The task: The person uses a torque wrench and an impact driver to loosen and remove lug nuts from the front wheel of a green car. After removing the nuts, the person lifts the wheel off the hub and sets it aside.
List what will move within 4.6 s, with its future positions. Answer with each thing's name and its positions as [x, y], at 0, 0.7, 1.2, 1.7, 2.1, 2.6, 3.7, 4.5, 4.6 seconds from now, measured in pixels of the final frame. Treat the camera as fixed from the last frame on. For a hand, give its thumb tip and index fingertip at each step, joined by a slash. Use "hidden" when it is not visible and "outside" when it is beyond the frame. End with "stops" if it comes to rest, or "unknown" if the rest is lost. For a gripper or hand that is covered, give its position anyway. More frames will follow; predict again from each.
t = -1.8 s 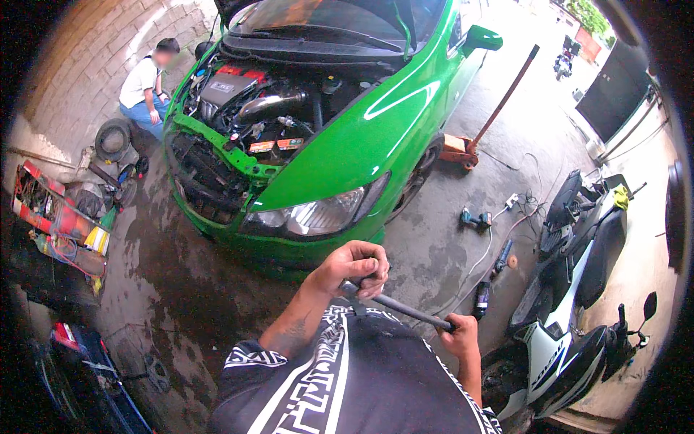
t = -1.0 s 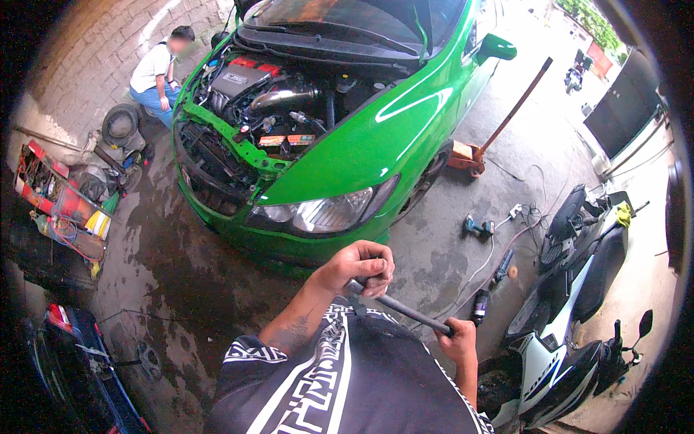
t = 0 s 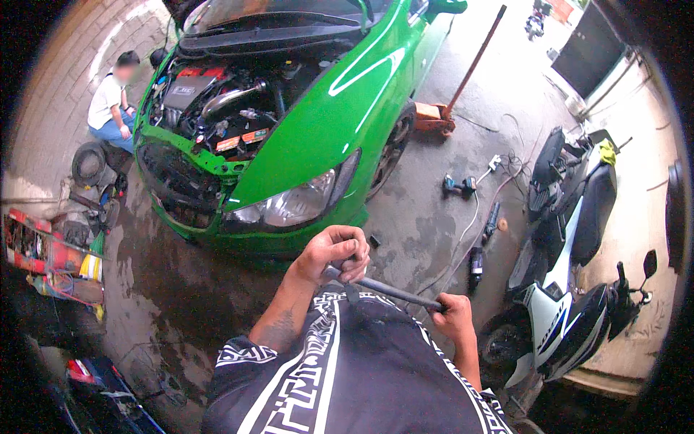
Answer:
long metal socket wrench: [390, 291] [458, 283] [482, 199] [472, 159] [485, 139] [475, 157] stops
left hand: [353, 245]/[358, 258] [467, 229]/[462, 241] [469, 141]/[473, 153] [436, 112]/[446, 119] [439, 107]/[447, 114] [435, 143]/[439, 148] stops
right hand: [432, 309]/[442, 308] [469, 315]/[477, 314] [500, 236]/[505, 237] [496, 187]/[501, 185] [510, 152]/[515, 150] [496, 154]/[499, 149] stops

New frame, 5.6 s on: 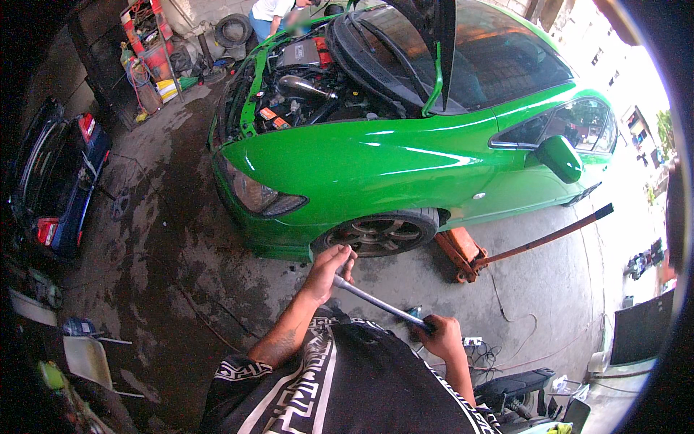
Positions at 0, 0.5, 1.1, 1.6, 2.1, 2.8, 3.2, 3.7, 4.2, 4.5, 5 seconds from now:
long metal socket wrench: [383, 305] [383, 306] [375, 306] [371, 302] [370, 304] [443, 333] [457, 386] [370, 368] [324, 380] [247, 423] outside
left hand: [346, 247]/[353, 258] [345, 248]/[353, 258] [336, 247]/[345, 256] [333, 243]/[342, 253] [330, 244]/[341, 255] [459, 265]/[454, 285] [482, 355]/[465, 359] [445, 360]/[431, 353] [400, 365]/[390, 346] outside outside
right hand: [414, 328]/[429, 330] [415, 330]/[429, 331] [411, 332]/[422, 329] [406, 331]/[414, 328] [403, 331]/[416, 332] [441, 349]/[432, 360] [438, 402]/[424, 400] [347, 377]/[336, 375] [301, 389]/[293, 390] [230, 404]/[227, 401] [183, 432]/[182, 427]

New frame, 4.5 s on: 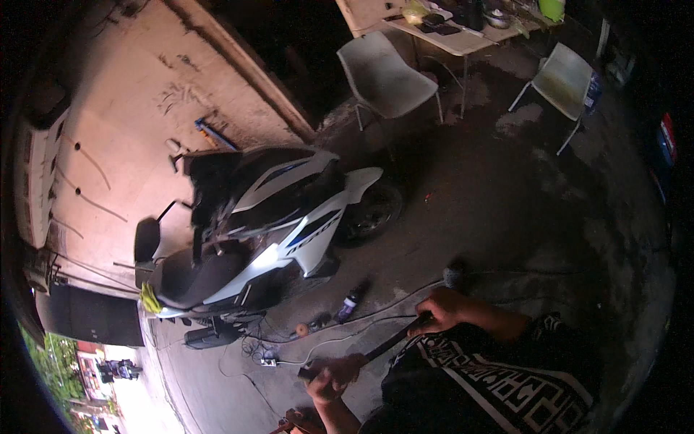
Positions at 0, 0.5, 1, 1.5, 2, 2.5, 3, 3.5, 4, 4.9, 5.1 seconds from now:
long metal socket wrench: [376, 353] [412, 208] [401, 135] [375, 85] [374, 69] [339, 80] [308, 80] [313, 81] [338, 70] [375, 79] [383, 99]
left hand: [324, 375]/[336, 386] [361, 193]/[365, 221] [354, 106]/[357, 125] [335, 78]/[345, 86] [306, 68]/[310, 80] [222, 113]/[213, 128] [205, 133]/[197, 137] [239, 122]/[237, 130] [314, 69]/[313, 80] [376, 68]/[361, 92] [385, 94]/[374, 120]
right hand: [413, 335]/[425, 316] [451, 218]/[457, 210] [443, 156]/[446, 156] [404, 91]/[411, 90] [387, 63]/[395, 63] [348, 68]/[355, 65] [315, 68]/[323, 64] [319, 74]/[326, 70] [361, 67]/[369, 64] [383, 86]/[377, 87] [389, 101]/[383, 102]

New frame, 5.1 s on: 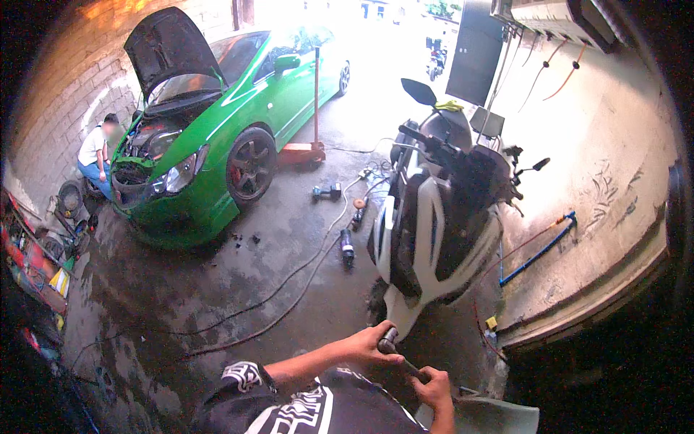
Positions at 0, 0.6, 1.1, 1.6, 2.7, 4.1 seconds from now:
long metal socket wrench: [410, 368] [276, 281] [229, 229] [201, 191] [193, 177] [185, 185]
left hand: [401, 359]/[396, 331] [261, 261]/[259, 250] [214, 226]/[211, 229] [189, 186]/[188, 189] [163, 172]/[181, 166] [167, 167]/[174, 171]
right hand: [408, 378]/[417, 375] [287, 296]/[297, 300] [234, 228]/[249, 228] [210, 195]/[223, 192] [205, 188]/[213, 187] [198, 191]/[208, 196]

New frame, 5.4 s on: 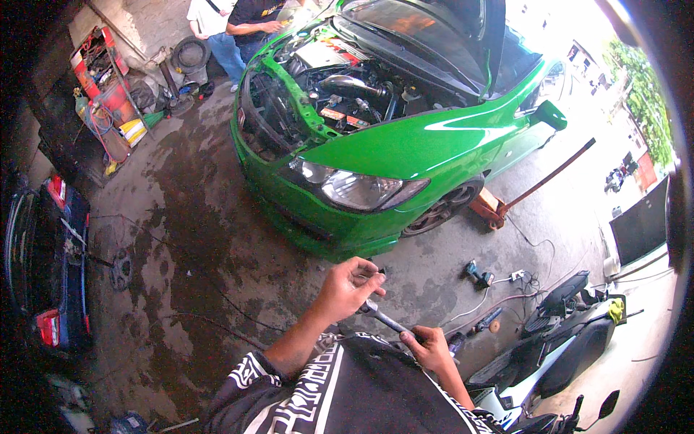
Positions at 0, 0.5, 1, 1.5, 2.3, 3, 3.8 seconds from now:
long metal socket wrench: [390, 322] [402, 318] [409, 308] [391, 315] [398, 313] [394, 326] [400, 316]
left hand: [380, 277]/[377, 275] [398, 301]/[395, 284] [374, 286]/[374, 269] [366, 275]/[363, 267] [375, 282]/[368, 273] [370, 285]/[368, 280] [377, 291]/[371, 271]
right hand: [401, 336]/[417, 345] [408, 327]/[415, 342] [418, 325]/[412, 336] [406, 331]/[403, 338] [410, 330]/[407, 343] [406, 338]/[406, 349] [410, 330]/[405, 342]

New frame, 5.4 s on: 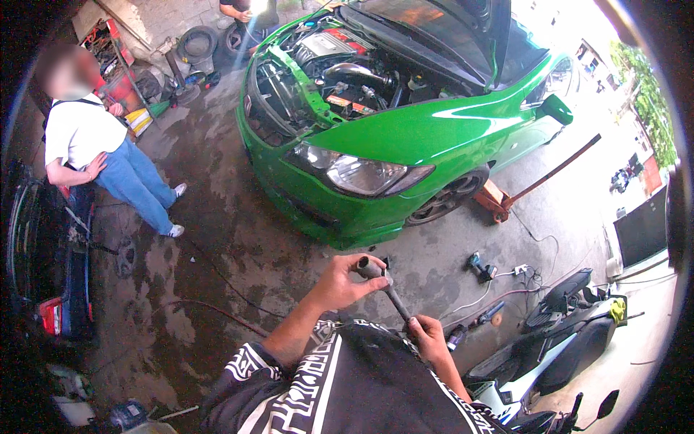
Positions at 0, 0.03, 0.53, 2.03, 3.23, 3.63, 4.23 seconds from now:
left hand: [385, 282]/[382, 267] [385, 283]/[382, 268] [378, 280]/[375, 267] [368, 283]/[362, 277] [358, 273]/[375, 284] [372, 276]/[372, 271] [372, 275]/[375, 286]

